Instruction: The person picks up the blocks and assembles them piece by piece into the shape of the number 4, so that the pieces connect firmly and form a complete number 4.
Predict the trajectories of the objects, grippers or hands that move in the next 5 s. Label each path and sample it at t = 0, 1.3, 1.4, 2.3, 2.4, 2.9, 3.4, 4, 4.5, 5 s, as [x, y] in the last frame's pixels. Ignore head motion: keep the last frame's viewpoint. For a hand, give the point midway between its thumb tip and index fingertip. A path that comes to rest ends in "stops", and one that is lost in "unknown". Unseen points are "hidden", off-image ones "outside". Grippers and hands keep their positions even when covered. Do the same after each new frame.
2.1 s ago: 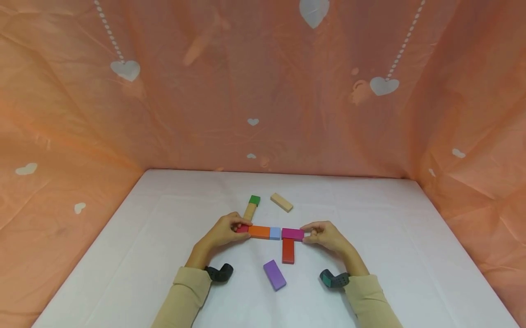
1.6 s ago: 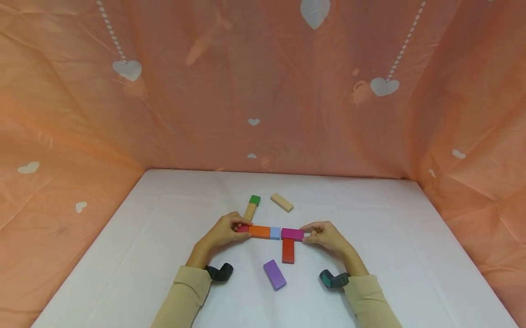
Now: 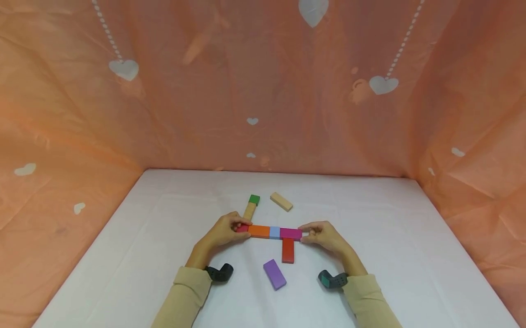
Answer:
right hand: [297, 235] [295, 216] [295, 214] [285, 204] [285, 203] [285, 202] [281, 201] [277, 199] stops

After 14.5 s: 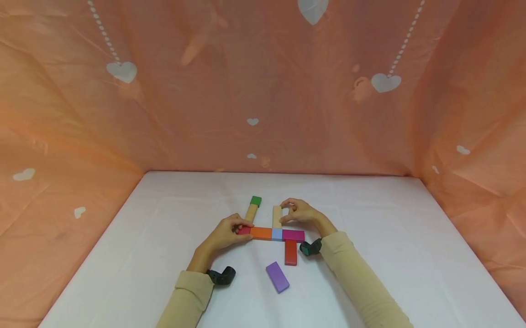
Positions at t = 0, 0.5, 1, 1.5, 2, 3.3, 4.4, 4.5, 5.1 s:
red rectangular block: [291, 252] [291, 252] [291, 252] [291, 252] [291, 252] [291, 253] [287, 255] [286, 256] [281, 256]
right hand: [278, 216] [277, 213] [289, 209] [292, 233] [292, 259] [291, 262] [286, 263] [285, 263] [280, 264]

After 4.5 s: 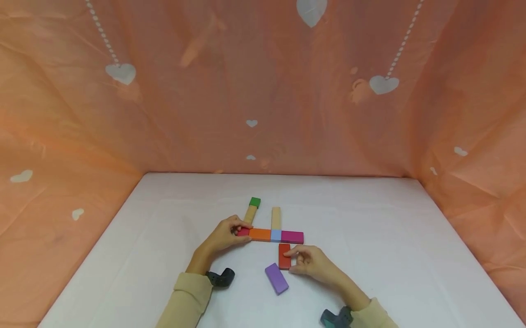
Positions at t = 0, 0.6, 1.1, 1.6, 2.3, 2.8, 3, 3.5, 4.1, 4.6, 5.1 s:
red rectangular block: [284, 257] [280, 257] [277, 256] [276, 253] stops
right hand: [284, 265] [279, 265] [275, 265] [275, 261] [274, 259] [273, 264] [272, 275] [270, 284] stops

